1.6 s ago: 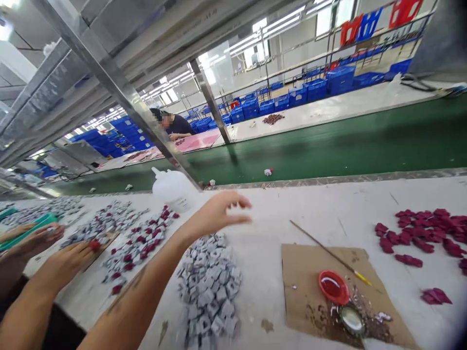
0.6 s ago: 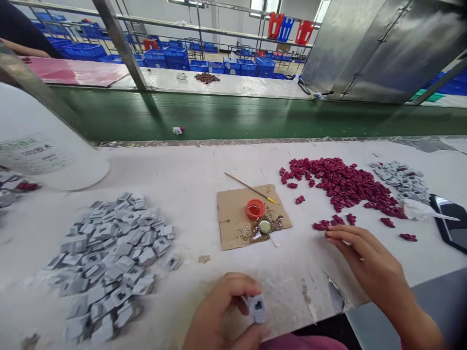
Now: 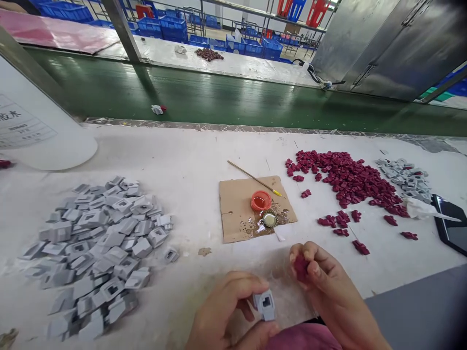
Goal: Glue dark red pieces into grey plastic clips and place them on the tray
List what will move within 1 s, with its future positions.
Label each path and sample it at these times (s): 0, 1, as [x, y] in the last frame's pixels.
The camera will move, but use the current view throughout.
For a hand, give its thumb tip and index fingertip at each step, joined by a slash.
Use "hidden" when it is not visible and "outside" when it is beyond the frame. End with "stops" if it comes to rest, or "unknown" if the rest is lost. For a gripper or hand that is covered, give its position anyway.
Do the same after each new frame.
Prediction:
grey plastic clip: [265, 304] [258, 287]
dark red piece: [301, 266] [276, 219]
left hand: [272, 322]/[269, 291] [258, 293]/[258, 278]
right hand: [305, 262]/[299, 263] [289, 224]/[277, 218]

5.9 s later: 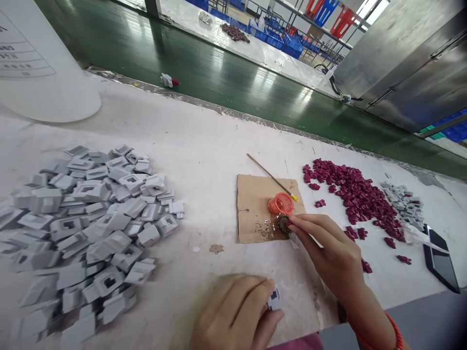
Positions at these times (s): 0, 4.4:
grey plastic clip: [274, 297] [99, 31]
dark red piece: [290, 224] [114, 36]
right hand: [298, 226]/[289, 220] [308, 282]/[305, 278]

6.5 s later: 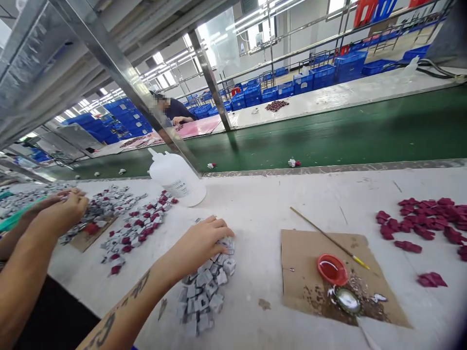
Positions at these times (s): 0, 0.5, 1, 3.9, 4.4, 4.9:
grey plastic clip: [228, 243] outside hidden [304, 151] [283, 160] [283, 160]
dark red piece: hidden [388, 342] [338, 303] [307, 147] [288, 160] [288, 160]
left hand: [226, 248]/[236, 243] outside unknown

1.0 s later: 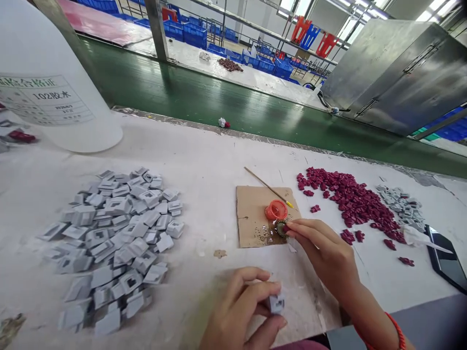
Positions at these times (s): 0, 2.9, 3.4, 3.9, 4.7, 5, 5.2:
grey plastic clip: hidden [267, 113] [258, 108] stops
dark red piece: [286, 228] [269, 111] [261, 112] stops
grey plastic clip: hidden hidden hidden hidden [298, 317] [279, 306] [276, 300]
dark red piece: hidden hidden hidden [344, 263] [351, 265] [314, 239] [294, 230]

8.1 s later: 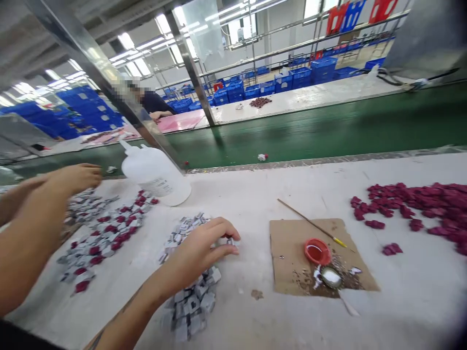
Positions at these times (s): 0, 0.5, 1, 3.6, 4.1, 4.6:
grey plastic clip: [229, 241] [249, 282] [281, 344] [247, 162] stops
dark red piece: hidden [360, 307] [333, 276] [262, 157] stops

